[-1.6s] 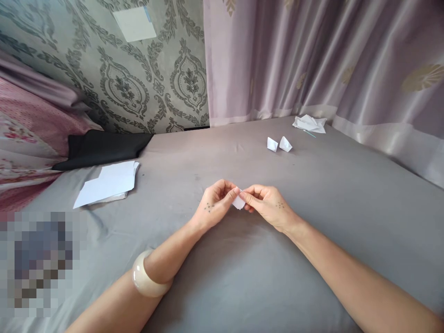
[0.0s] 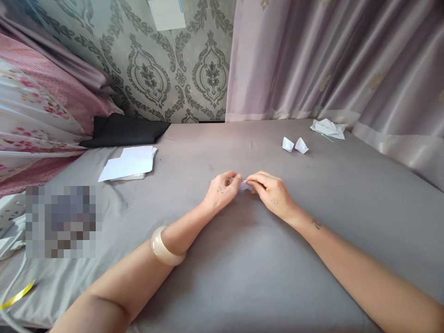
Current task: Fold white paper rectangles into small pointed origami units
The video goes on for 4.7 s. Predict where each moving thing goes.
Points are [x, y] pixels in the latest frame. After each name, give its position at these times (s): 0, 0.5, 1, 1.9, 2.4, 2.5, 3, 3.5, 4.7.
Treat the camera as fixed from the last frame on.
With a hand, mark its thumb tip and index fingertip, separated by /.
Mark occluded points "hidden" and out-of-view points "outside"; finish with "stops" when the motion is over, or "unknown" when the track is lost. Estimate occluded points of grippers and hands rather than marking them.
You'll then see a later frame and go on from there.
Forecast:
white pointed origami unit: [244, 185] [246, 183] [246, 185] [243, 190] [245, 188] [245, 187] [246, 183] [252, 175] [254, 174]
left hand: [241, 178]/[243, 181] [247, 184]/[250, 181] [242, 186]/[249, 180] [232, 187]/[244, 191] [242, 191]/[242, 190] [245, 189]/[243, 188] [247, 178]/[242, 174] [246, 175]/[248, 174] [249, 179]/[254, 172]
right hand: [250, 181]/[243, 184] [249, 180]/[243, 180] [251, 181]/[246, 183] [257, 197]/[246, 193] [247, 193]/[248, 195] [248, 190]/[248, 194] [250, 185]/[246, 190] [252, 178]/[250, 180] [253, 178]/[248, 178]

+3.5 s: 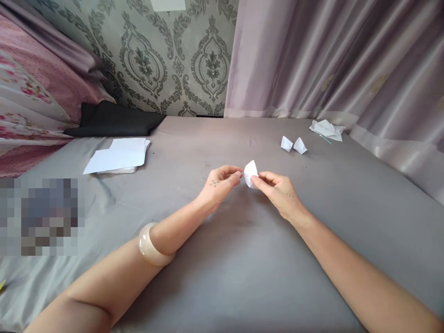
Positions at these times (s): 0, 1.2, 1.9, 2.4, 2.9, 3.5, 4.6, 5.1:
white pointed origami unit: [250, 174] [252, 173] [250, 172] [248, 176] [250, 175] [253, 183] [252, 191] [249, 173]
left hand: [244, 173]/[246, 173] [247, 178]/[252, 171] [253, 178]/[252, 173] [244, 181]/[248, 168] [249, 179]/[247, 175] [252, 182]/[252, 182] [256, 188]/[250, 198] [246, 171]/[250, 180]
right hand: [250, 177]/[248, 179] [251, 177]/[246, 177] [249, 180]/[241, 175] [255, 178]/[251, 169] [259, 176]/[256, 177] [253, 184]/[247, 181] [252, 180]/[252, 188] [253, 178]/[244, 172]

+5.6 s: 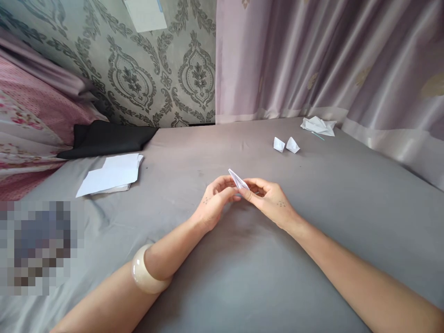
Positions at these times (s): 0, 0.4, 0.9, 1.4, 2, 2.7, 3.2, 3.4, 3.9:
white pointed origami unit: [239, 182] [237, 190] [238, 197] [238, 196] [237, 194] [237, 196] [234, 196] [234, 195] [235, 189]
left hand: [243, 187]/[242, 182] [236, 184]/[240, 187] [237, 191]/[240, 193] [234, 194]/[237, 197] [234, 192]/[235, 200] [236, 189]/[233, 199] [233, 192]/[229, 199] [232, 192]/[228, 199] [233, 191]/[231, 196]
right hand: [239, 189]/[237, 185] [240, 189]/[235, 189] [241, 193]/[236, 194] [240, 191]/[239, 199] [239, 193]/[240, 201] [239, 191]/[243, 204] [239, 194]/[239, 194] [240, 195]/[238, 193] [239, 198]/[237, 200]

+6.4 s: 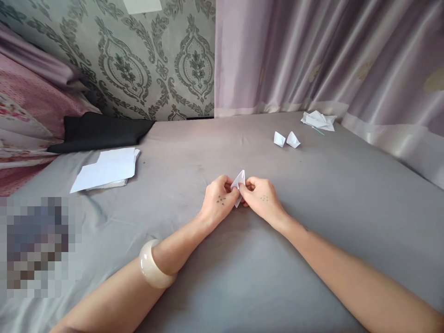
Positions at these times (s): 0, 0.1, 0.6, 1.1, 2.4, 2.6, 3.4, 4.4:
left hand: [236, 188]/[238, 190] [235, 187]/[238, 188] [237, 184]/[238, 191] [236, 184]/[239, 189] [236, 188]/[233, 197] [236, 191]/[234, 195] [238, 180]/[240, 178] [231, 187]/[237, 185]
right hand: [240, 184]/[239, 191] [240, 184]/[238, 192] [239, 183]/[242, 195] [241, 184]/[241, 191] [239, 188]/[237, 192] [240, 191]/[239, 194] [239, 199]/[243, 206] [251, 180]/[245, 185]

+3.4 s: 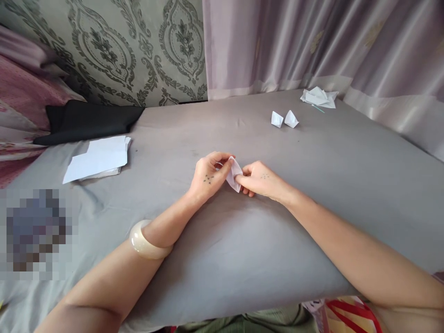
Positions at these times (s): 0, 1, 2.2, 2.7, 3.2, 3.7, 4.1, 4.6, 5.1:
white pointed origami unit: [234, 174] [236, 167] [234, 169] [235, 173] [221, 162] [224, 161] [231, 159] [266, 118] [265, 119]
left hand: [233, 161]/[235, 159] [227, 169]/[233, 167] [232, 167]/[232, 170] [231, 171]/[232, 173] [218, 162]/[218, 163] [219, 156]/[222, 156] [223, 152]/[217, 151] [219, 154]/[216, 154] [218, 156]/[216, 155]
right hand: [235, 181]/[239, 187] [247, 161]/[241, 166] [237, 167]/[236, 176] [237, 172]/[236, 177] [235, 166]/[231, 163] [230, 174]/[227, 177] [237, 166]/[234, 171] [271, 125]/[267, 128] [274, 131]/[273, 124]

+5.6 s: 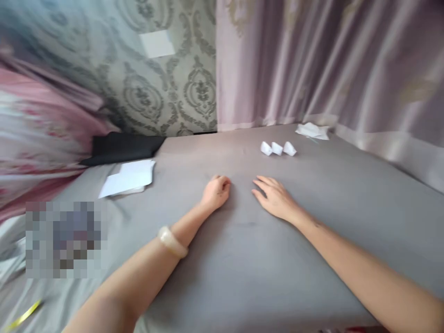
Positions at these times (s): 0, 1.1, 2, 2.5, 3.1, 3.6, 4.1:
white paper rectangle: [136, 173] [136, 169] [137, 170] [133, 173] [243, 181] [241, 191] [242, 186]
left hand: [227, 185]/[231, 186] [151, 177]/[136, 174] [145, 176]/[136, 175] [130, 180]/[124, 173] [228, 190]/[236, 179] [224, 204]/[232, 201] [230, 192]/[227, 200]
right hand: [255, 192]/[253, 183] [254, 189]/[253, 182] [254, 189]/[253, 182] [255, 189]/[251, 182] [259, 191]/[255, 173] [266, 200]/[247, 197] [255, 189]/[256, 199]

